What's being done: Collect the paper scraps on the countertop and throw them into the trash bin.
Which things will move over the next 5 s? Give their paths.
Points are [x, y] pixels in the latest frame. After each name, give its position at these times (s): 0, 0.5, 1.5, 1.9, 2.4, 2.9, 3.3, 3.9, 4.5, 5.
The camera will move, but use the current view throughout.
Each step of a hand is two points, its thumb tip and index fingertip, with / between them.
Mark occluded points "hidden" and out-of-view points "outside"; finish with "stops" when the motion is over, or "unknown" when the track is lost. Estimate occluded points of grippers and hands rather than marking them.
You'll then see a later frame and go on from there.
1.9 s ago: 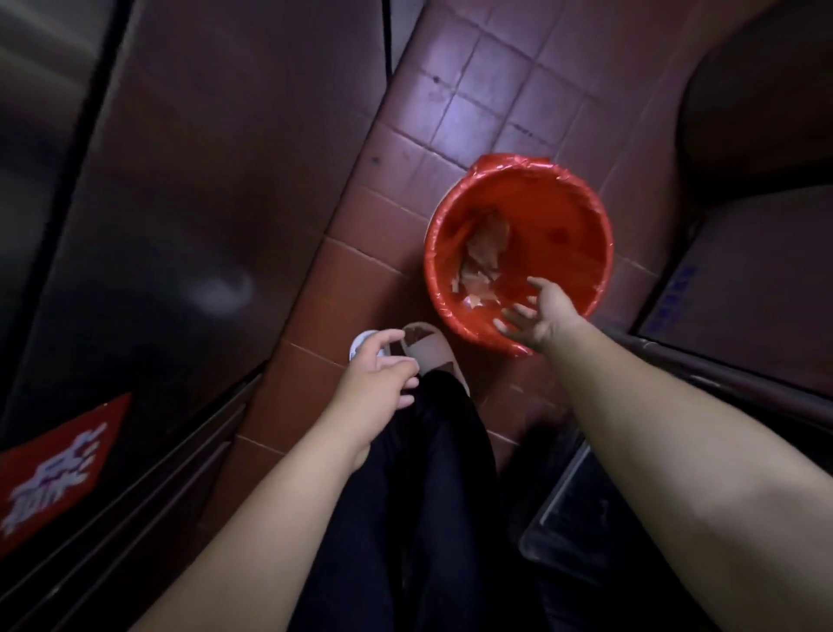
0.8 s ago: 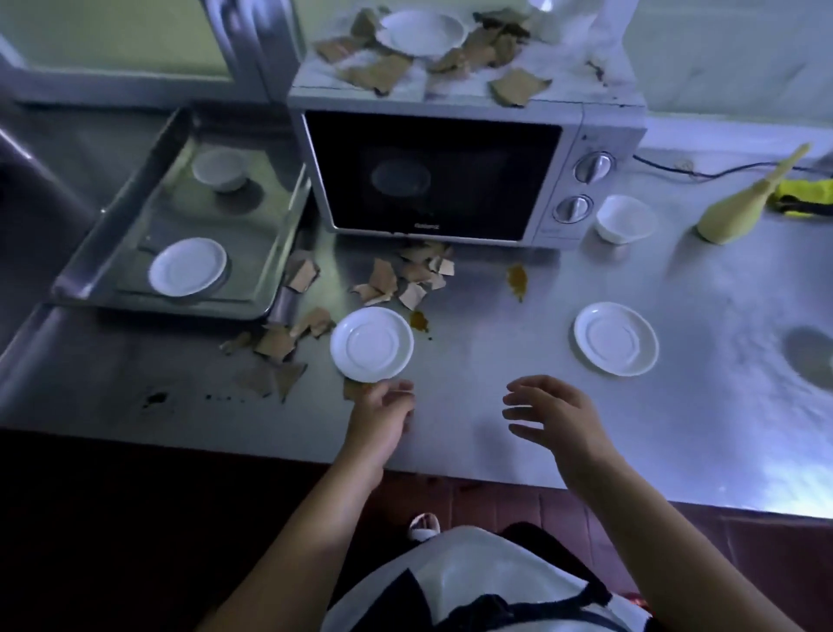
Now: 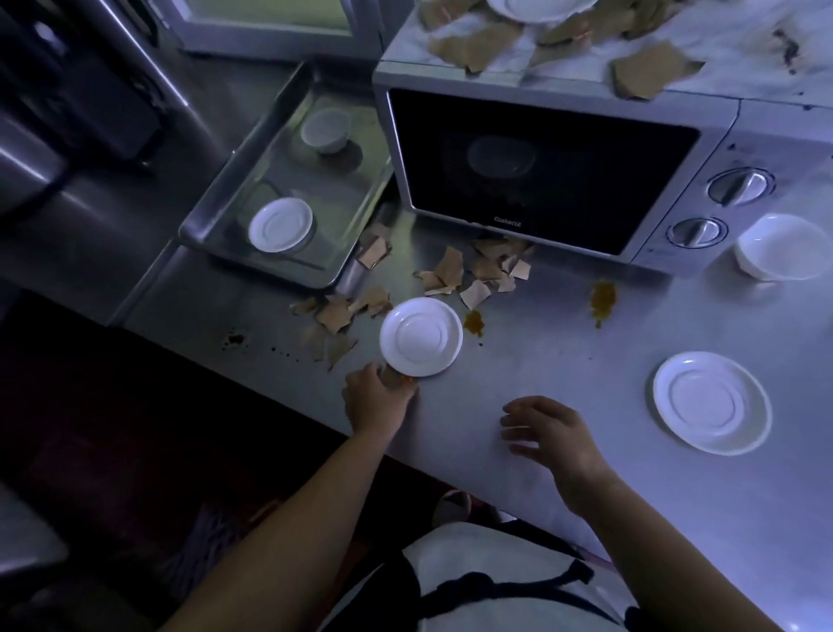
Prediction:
bunch of brown paper scraps: [394, 378] [385, 385] [404, 355] [394, 369] [388, 376] [359, 344] [352, 365] [373, 370] [382, 373] [350, 369]
left hand: [415, 381]/[388, 380] [393, 384]/[373, 380] [326, 332]/[345, 320] [342, 334]/[356, 302] [318, 310]/[333, 308] [326, 336]/[340, 318] [332, 362]/[331, 363] [293, 308]/[289, 299] [296, 310]/[298, 307] [332, 354]/[329, 348]
right hand: [516, 414]/[505, 414] [488, 397]/[479, 399] [387, 358]/[388, 352] [376, 375]/[376, 367] [373, 381]/[372, 373] [328, 349]/[338, 350] [341, 368]/[349, 362] [357, 377]/[366, 364] [370, 380]/[378, 367] [338, 369]/[342, 352]

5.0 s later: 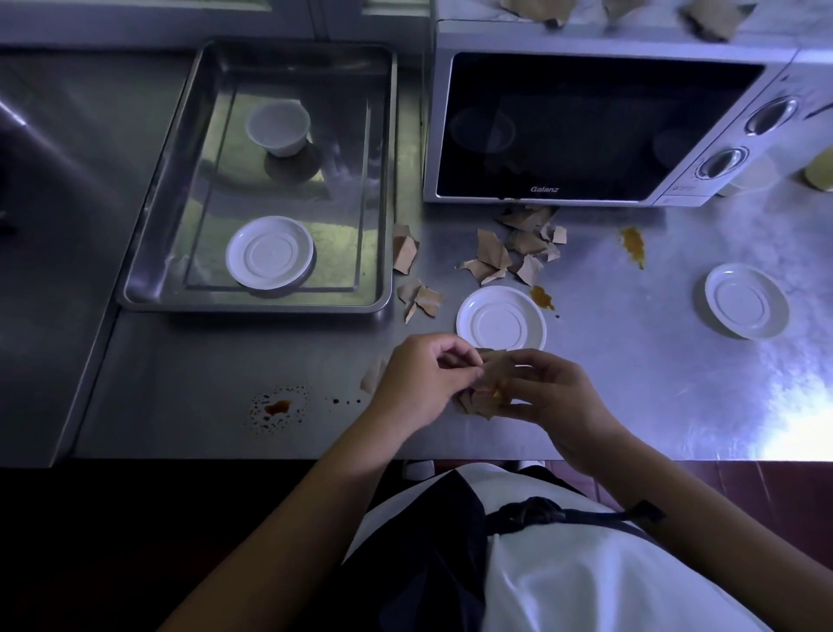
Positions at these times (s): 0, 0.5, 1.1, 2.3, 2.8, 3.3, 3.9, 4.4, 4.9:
bunch of brown paper scraps: [485, 384] [500, 382] [509, 379] [546, 374] [572, 349] [568, 369] [559, 378] [586, 364] [595, 392]
triangular brown paper scrap: [372, 378] [372, 378] [391, 385] hidden hidden hidden hidden hidden hidden
triangular brown paper scrap: [427, 378] [427, 378] [427, 378] [431, 388] [450, 379] hidden hidden hidden hidden
clump of brown paper scraps: [420, 300] [420, 300] [420, 300] [420, 300] [420, 300] [420, 300] [420, 300] [420, 300] [410, 284]
left hand: [480, 374]/[481, 368] [416, 345]/[418, 346] [380, 379]/[378, 366] [421, 392]/[420, 368] [449, 390]/[445, 369] [559, 377]/[547, 347] [536, 368]/[547, 349] [492, 334]/[505, 324] [434, 310]/[436, 288]
right hand: [496, 387]/[488, 367] [516, 391]/[513, 374] [525, 388]/[520, 373] [563, 383]/[558, 369] [588, 355]/[582, 341] [578, 367]/[573, 356] [570, 373]/[551, 362] [598, 368]/[579, 357] [606, 399]/[597, 380]

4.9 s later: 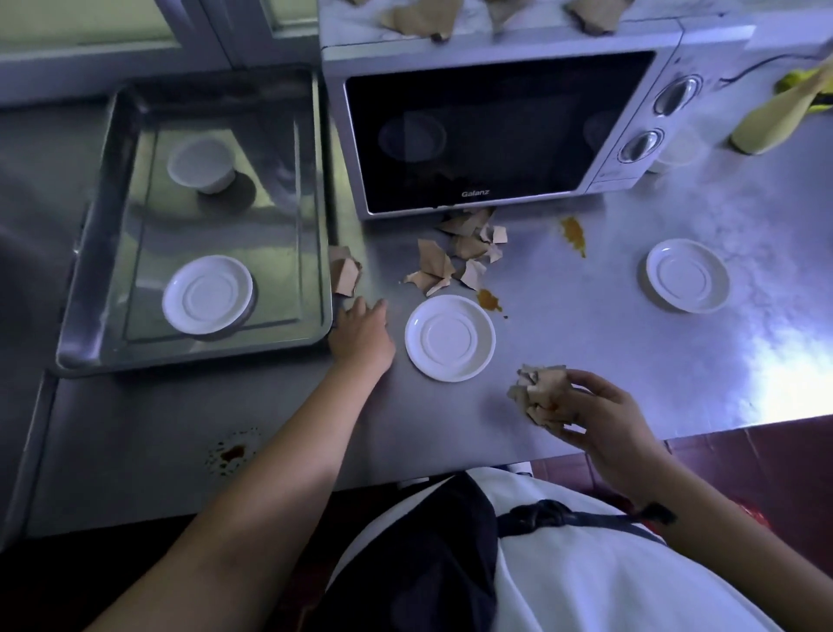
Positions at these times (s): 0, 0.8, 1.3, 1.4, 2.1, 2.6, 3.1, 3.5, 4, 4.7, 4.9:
bunch of brown paper scraps: [540, 394] [463, 403] [469, 390] [467, 384] [514, 341] [559, 338] [574, 359] [549, 345] [498, 351] [541, 341] [553, 344]
clump of brown paper scraps: [354, 306] [364, 390] [429, 368] [436, 378] hidden hidden hidden hidden hidden hidden hidden
folded brown paper scraps: [344, 272] [344, 272] [344, 272] [344, 272] [344, 272] [342, 266] [340, 260] [364, 322] [400, 412] stops
left hand: [381, 329]/[382, 306] [355, 392]/[370, 385] [427, 376]/[416, 368] [442, 370]/[438, 360] [415, 329]/[416, 314] [355, 271]/[368, 247] [360, 295]/[344, 252] [379, 361]/[374, 326] [402, 431]/[399, 413] [409, 423]/[379, 397] [411, 422]/[379, 397]
right hand: [550, 399]/[541, 381] [467, 403]/[462, 388] [479, 392]/[470, 372] [481, 384]/[474, 365] [517, 340]/[505, 325] [566, 339]/[554, 335] [584, 362]/[575, 353] [559, 347]/[551, 333] [499, 355]/[482, 348] [540, 342]/[542, 332] [552, 345]/[553, 336]

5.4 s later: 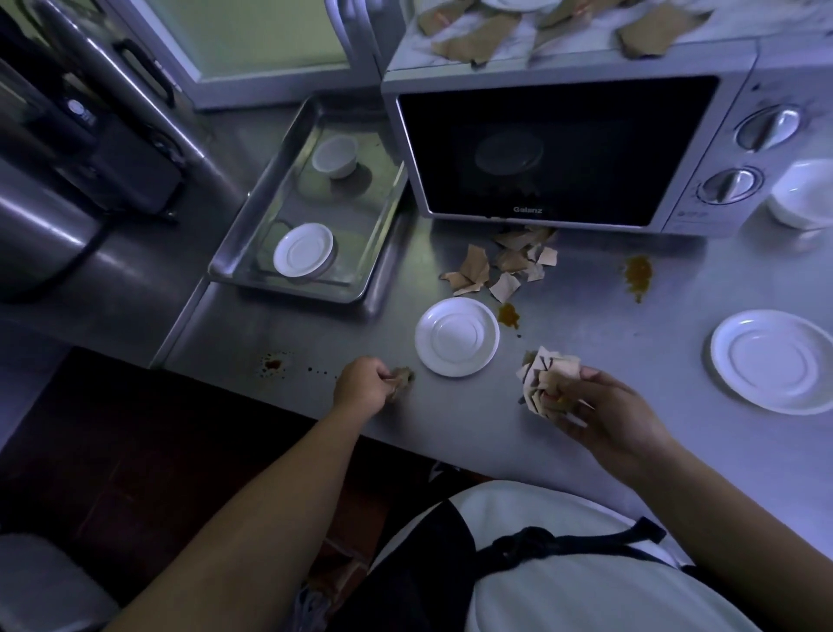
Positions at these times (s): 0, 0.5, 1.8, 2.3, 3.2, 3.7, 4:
bunch of brown paper scraps: [548, 382] [514, 397] [550, 364] [558, 373] [593, 373] [606, 391] [599, 370]
folded brown paper scraps: [398, 381] [482, 372] hidden hidden hidden hidden hidden
clump of brown paper scraps: [469, 271] [469, 271] [469, 271] [472, 270] [467, 280] [476, 287] [473, 264]
left hand: [401, 384]/[389, 385] [481, 369]/[495, 370] [465, 268]/[449, 270] [478, 284]/[463, 270] [460, 277]/[463, 271] [463, 295]/[462, 283] [461, 264]/[475, 253]
right hand: [553, 387]/[547, 371] [528, 398]/[518, 385] [554, 367]/[551, 359] [563, 374]/[563, 371] [597, 377]/[599, 376] [608, 394]/[609, 391] [605, 377]/[608, 374]

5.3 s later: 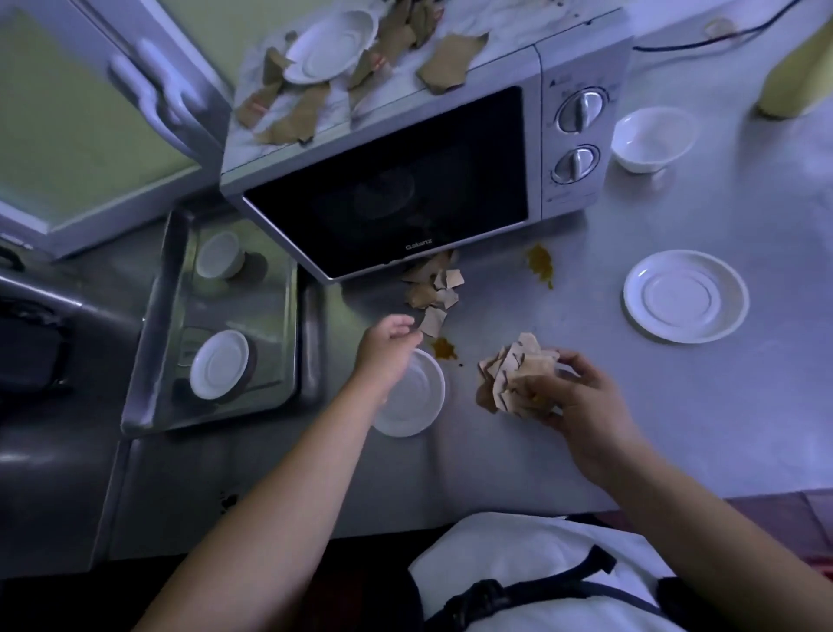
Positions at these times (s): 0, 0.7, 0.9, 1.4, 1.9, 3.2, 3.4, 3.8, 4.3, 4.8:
bunch of brown paper scraps: [518, 377] [589, 404] [575, 394] [518, 364] [473, 367] [519, 360] [503, 365] [491, 371] [486, 374] [526, 366]
brown paper scrap: [420, 296] [418, 308] [417, 312] [415, 323] hidden hidden hidden hidden hidden hidden
pale square paper scrap: [432, 322] [432, 322] [432, 322] [432, 322] [432, 322] [504, 355] [490, 361] hidden hidden hidden
left hand: [420, 332]/[417, 321] [435, 304]/[435, 267] [419, 294]/[428, 284] [411, 328]/[423, 303] [444, 359]/[468, 334] [495, 352]/[497, 338] [480, 353]/[480, 348] [483, 357]/[483, 348] [483, 373]/[484, 349] [450, 315]/[445, 295]
right hand: [525, 385]/[529, 363] [596, 412]/[606, 393] [581, 404]/[592, 383] [529, 373]/[531, 349] [482, 371]/[487, 345] [527, 368]/[524, 344] [515, 370]/[504, 343] [502, 382]/[485, 351] [490, 378]/[485, 351] [530, 371]/[546, 361]

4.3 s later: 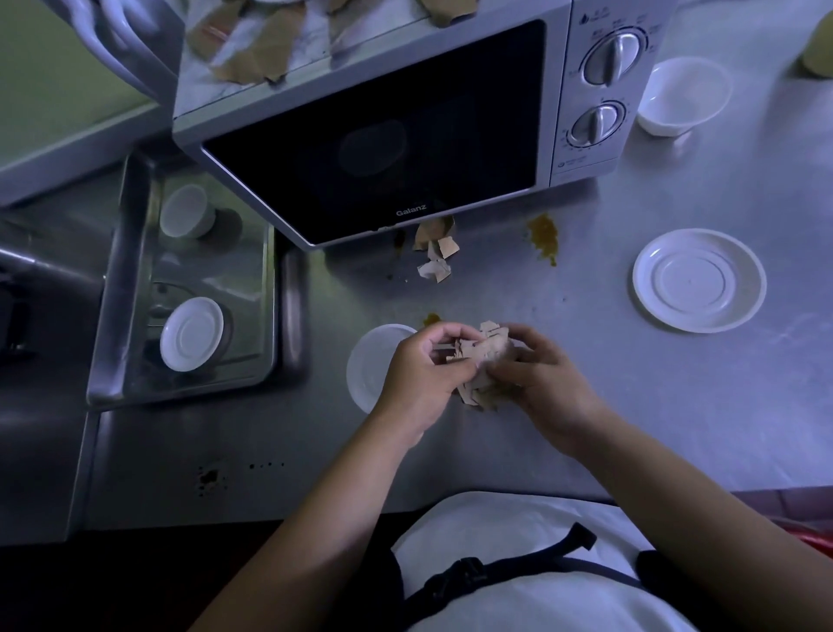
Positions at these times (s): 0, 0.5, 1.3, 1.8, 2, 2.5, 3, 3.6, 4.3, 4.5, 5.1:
bunch of brown paper scraps: [483, 364] [526, 355] [554, 349] [536, 334] [534, 333] [515, 340] [506, 353] [557, 354] [594, 364] [545, 365] [470, 439]
small pale paper scraps: [439, 259] [439, 259] [445, 284] [489, 321] [493, 326] [505, 338] [493, 348] hidden hidden hidden hidden
rounded brown paper scrap: [432, 232] [432, 232] [432, 232] [432, 232] [432, 232] [432, 232] [432, 232] [443, 253] [480, 306] [517, 355] hidden
left hand: [479, 363]/[482, 337] [444, 293]/[439, 270] [431, 282]/[442, 277] [494, 335]/[503, 312] [492, 340]/[510, 315] [495, 328]/[490, 311] [483, 329]/[478, 330] [456, 260]/[433, 255] [459, 302]/[462, 290] [498, 342]/[501, 332] [461, 454]/[463, 417]
right hand: [487, 367]/[482, 337] [530, 360]/[548, 351] [560, 353]/[570, 340] [551, 339]/[544, 316] [546, 339]/[540, 316] [522, 344]/[527, 325] [513, 359]/[511, 336] [561, 359]/[575, 344] [605, 370]/[599, 349] [567, 372]/[559, 351] [482, 445]/[486, 424]

